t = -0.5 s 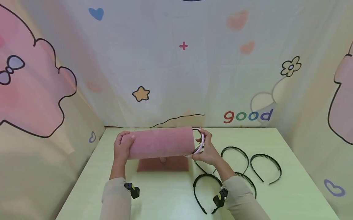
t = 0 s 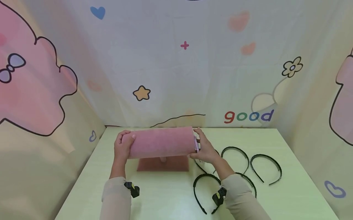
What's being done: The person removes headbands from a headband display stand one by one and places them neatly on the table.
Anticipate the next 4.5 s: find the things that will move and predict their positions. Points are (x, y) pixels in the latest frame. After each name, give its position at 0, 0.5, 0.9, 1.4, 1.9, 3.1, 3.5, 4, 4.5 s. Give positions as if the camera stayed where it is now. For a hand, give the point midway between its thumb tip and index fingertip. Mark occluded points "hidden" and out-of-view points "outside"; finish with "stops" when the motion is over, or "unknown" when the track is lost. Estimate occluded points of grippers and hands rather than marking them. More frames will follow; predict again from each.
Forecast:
lilac toothed headband: (197, 143) (197, 148) (198, 151) (198, 151) (199, 154) (215, 162) (221, 164) (219, 164) (228, 166)
right hand: (192, 139) (195, 142) (195, 141) (198, 141) (200, 144) (219, 150) (224, 151) (223, 152) (228, 156)

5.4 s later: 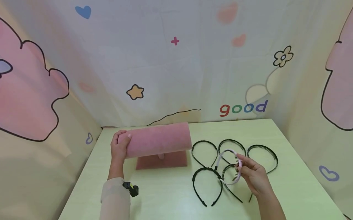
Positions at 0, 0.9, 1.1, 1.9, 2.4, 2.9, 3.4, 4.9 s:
lilac toothed headband: (229, 167) (240, 167) (242, 165) (273, 174) (285, 179) (289, 181) (293, 176) (294, 189)
right hand: (234, 157) (245, 158) (247, 157) (273, 163) (281, 167) (283, 168) (280, 170) (266, 174)

